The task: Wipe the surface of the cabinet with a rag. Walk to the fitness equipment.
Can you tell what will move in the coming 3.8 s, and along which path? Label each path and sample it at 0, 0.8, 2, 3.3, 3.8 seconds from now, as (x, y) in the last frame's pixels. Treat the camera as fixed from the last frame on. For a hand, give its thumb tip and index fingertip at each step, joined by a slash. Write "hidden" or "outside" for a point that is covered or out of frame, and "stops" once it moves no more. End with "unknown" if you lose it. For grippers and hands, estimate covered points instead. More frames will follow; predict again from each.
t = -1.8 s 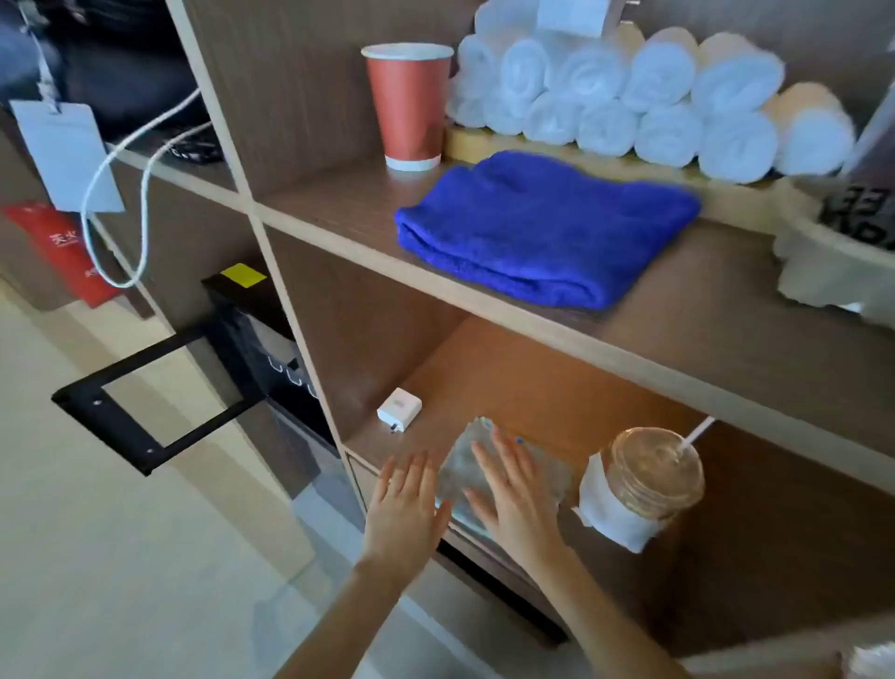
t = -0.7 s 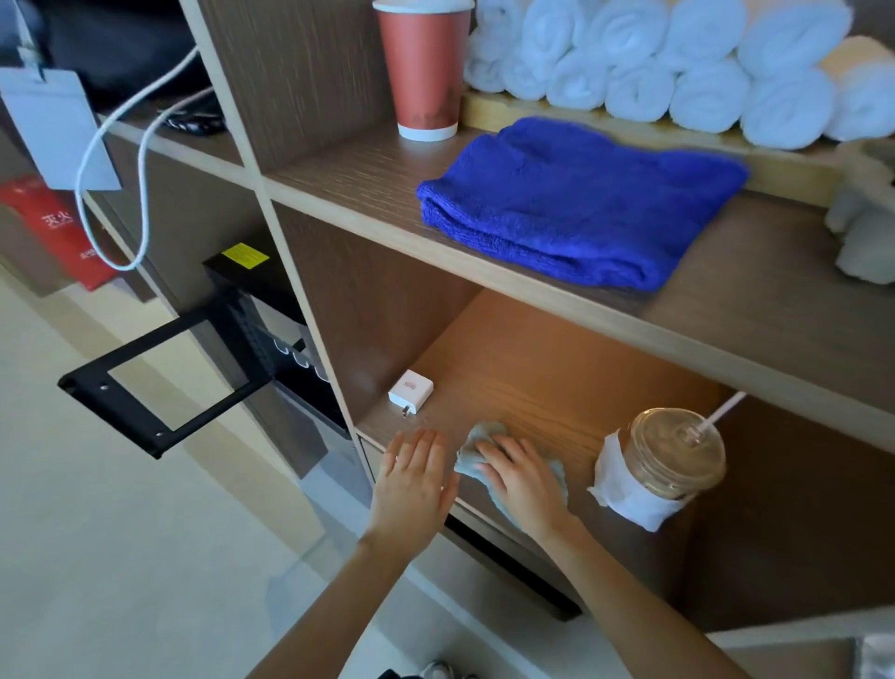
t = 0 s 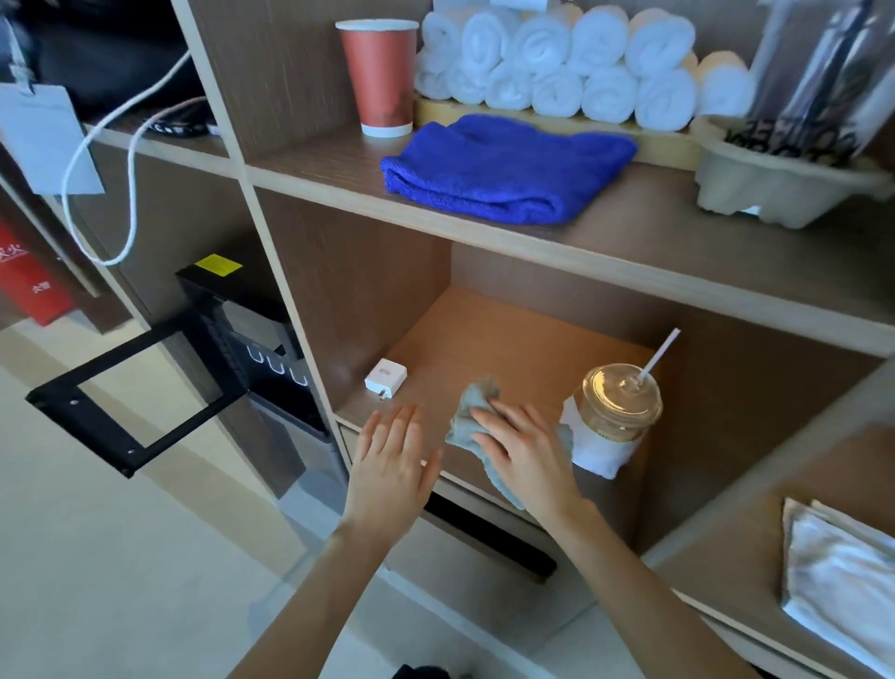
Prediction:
light blue-gray rag: (489, 434) outside hidden hidden hidden
left hand: (435, 443)/(415, 417) outside/(446, 632) unknown
right hand: (479, 428)/(475, 410) outside unknown

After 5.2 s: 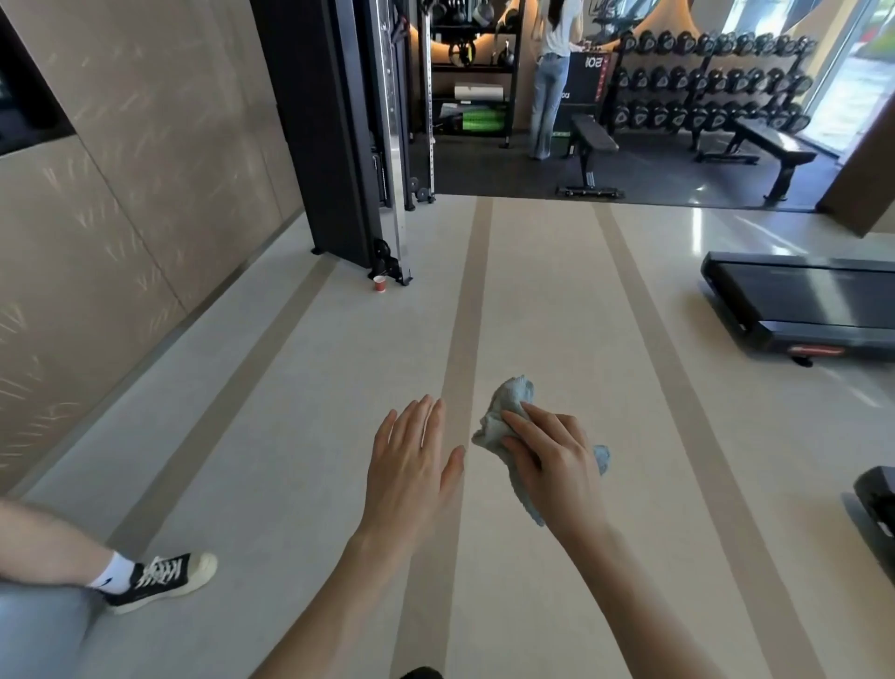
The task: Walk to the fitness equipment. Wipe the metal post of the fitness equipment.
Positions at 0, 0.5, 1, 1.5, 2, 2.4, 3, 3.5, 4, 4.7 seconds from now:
light blue-gray rag: (512, 427) (464, 245) (453, 176) (442, 133) (418, 114) (408, 98) (396, 64) outside (382, 27) (383, 41)
left hand: (456, 444)/(434, 410) (428, 259)/(416, 245) (430, 181)/(420, 172) (426, 128)/(415, 128) (405, 110)/(397, 111) (395, 96)/(387, 92) (385, 67)/(376, 57) (377, 46)/(371, 30) stops
right hand: (513, 430)/(509, 416) (463, 239)/(461, 244) (453, 175)/(451, 174) (443, 134)/(441, 131) (419, 113)/(418, 114) (408, 96)/(407, 98) (398, 67)/(395, 63) (384, 1)/outside (383, 38)/(381, 23) (384, 55)/(382, 38)

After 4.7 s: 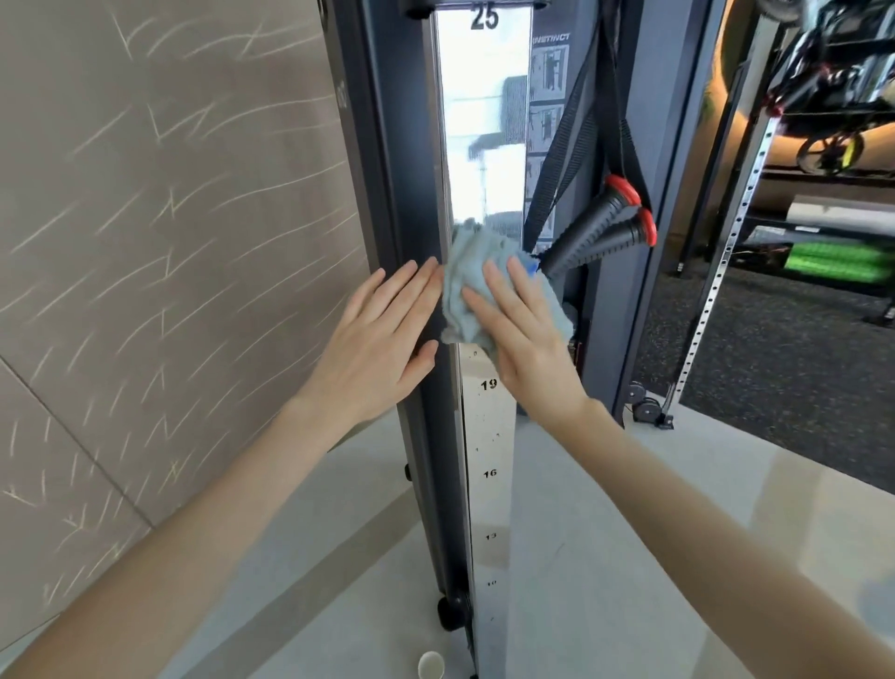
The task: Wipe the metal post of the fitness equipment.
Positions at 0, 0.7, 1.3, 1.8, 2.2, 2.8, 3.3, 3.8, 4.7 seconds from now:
light blue-gray rag: (492, 280) (489, 327) (498, 370) (494, 369) (497, 330) (490, 357) (494, 450) (498, 453) (496, 488)
left hand: (433, 332)/(432, 270) (422, 338)/(421, 270) (431, 339)/(460, 282) (421, 372)/(460, 323) (413, 371)/(451, 320) (418, 398)/(457, 353) (428, 418)/(471, 384) (431, 444)/(474, 416) (438, 490)/(475, 472)
right hand: (487, 323)/(476, 278) (489, 366)/(480, 324) (484, 397)/(497, 364) (474, 397)/(498, 361) (474, 364)/(499, 327) (464, 393)/(487, 355) (482, 466)/(507, 436) (486, 472)/(507, 444) (484, 512)/(506, 482)

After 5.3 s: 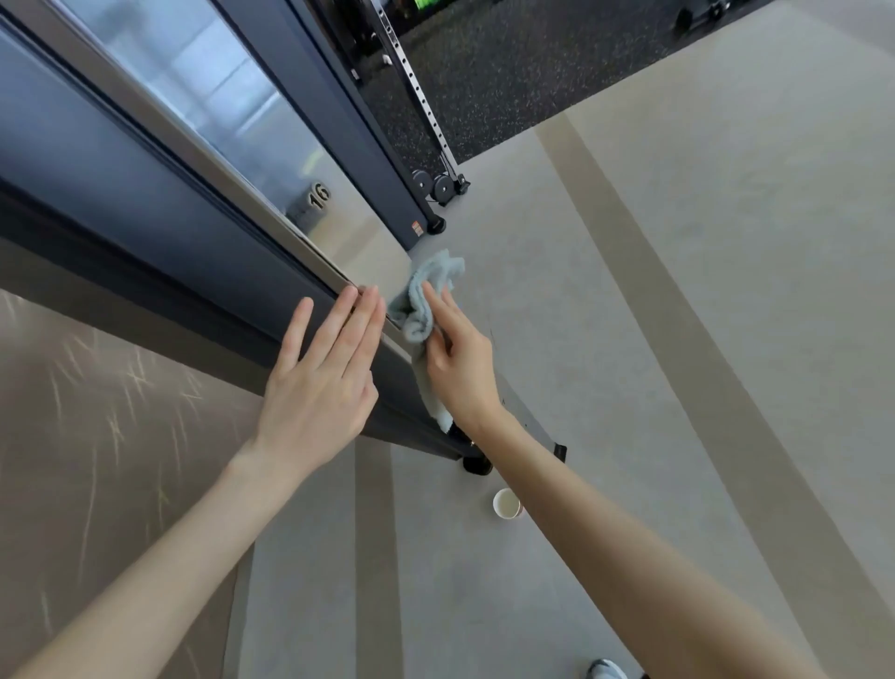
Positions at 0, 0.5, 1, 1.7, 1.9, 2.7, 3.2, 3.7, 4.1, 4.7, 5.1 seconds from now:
light blue-gray rag: (424, 305) (469, 357) (459, 336) (490, 372) (501, 385) (520, 420) (525, 421) (534, 421) (544, 439) (546, 443) (555, 450)
left hand: (360, 356)/(372, 291) (398, 372)/(416, 324) (436, 398)/(447, 363) (465, 426)/(482, 397) (462, 426)/(482, 395) (497, 443)/(497, 413) (502, 450)/(510, 422) (515, 449)/(527, 425) stops
right hand: (432, 327)/(422, 285) (473, 377)/(465, 341) (468, 363)/(454, 334) (495, 398)/(487, 373) (503, 412)/(500, 385) (518, 432)/(519, 408) (524, 436)/(522, 413) (529, 439)/(530, 418) (544, 447)/(545, 428) (543, 457)/(546, 437) (558, 451)/(551, 441)

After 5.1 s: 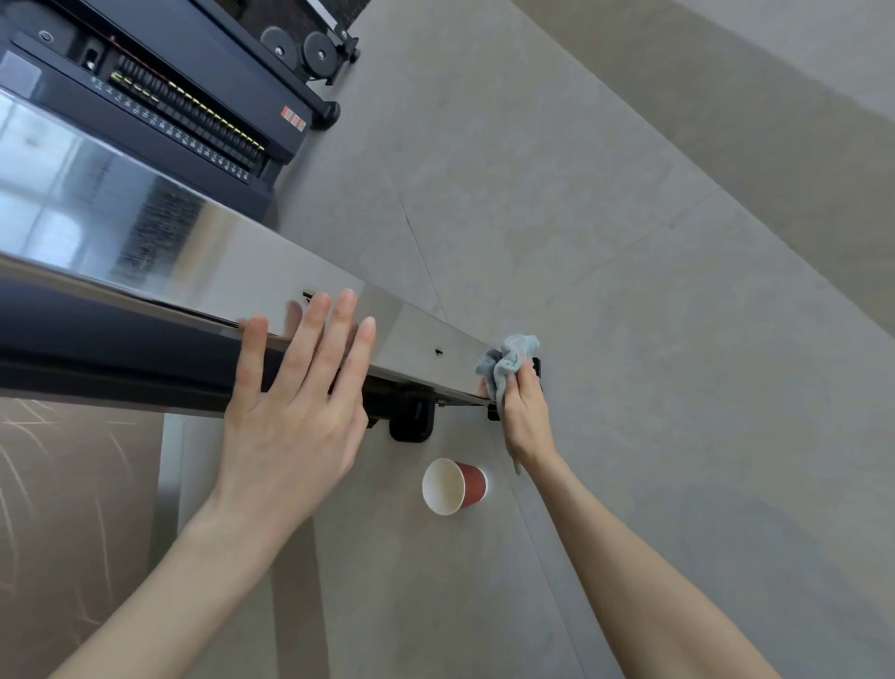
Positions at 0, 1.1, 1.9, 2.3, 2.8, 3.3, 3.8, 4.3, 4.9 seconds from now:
light blue-gray rag: (506, 365) (331, 261) outside outside outside hidden hidden hidden hidden
left hand: (339, 373)/(349, 306) (275, 353)/(260, 267) outside outside unknown
right hand: (506, 364)/(500, 352) (310, 309)/(307, 242) outside outside outside unknown

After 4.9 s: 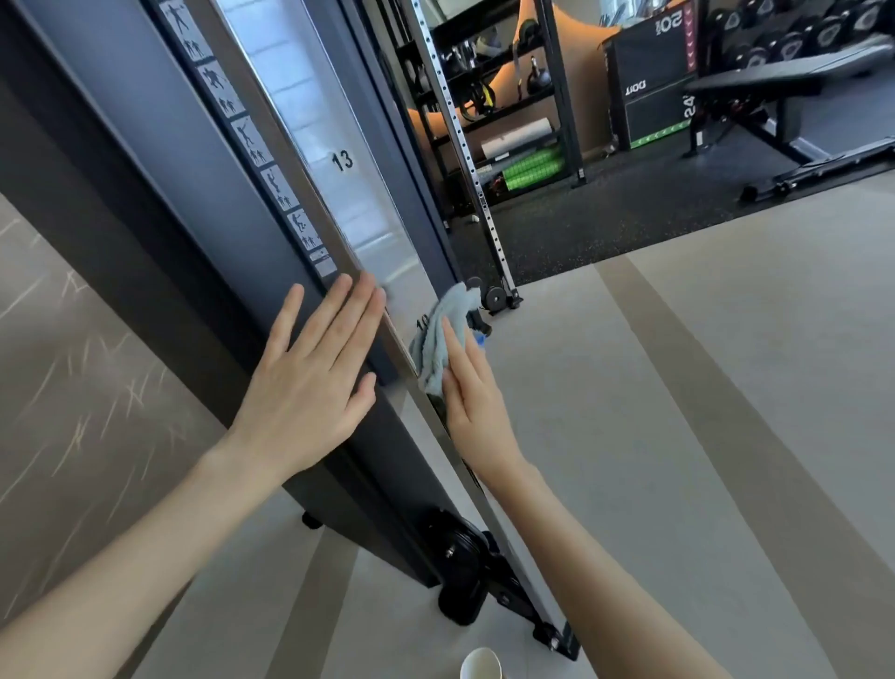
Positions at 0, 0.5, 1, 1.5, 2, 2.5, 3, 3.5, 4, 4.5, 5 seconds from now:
light blue-gray rag: (445, 332) (515, 453) (580, 45) hidden outside outside outside outside outside (496, 3) (456, 10)
left hand: (369, 365)/(372, 285) (467, 472)/(481, 425) (351, 169)/(420, 178) unknown
right hand: (447, 366)/(442, 319) (527, 475)/(510, 449) (622, 55)/(583, 64) unknown

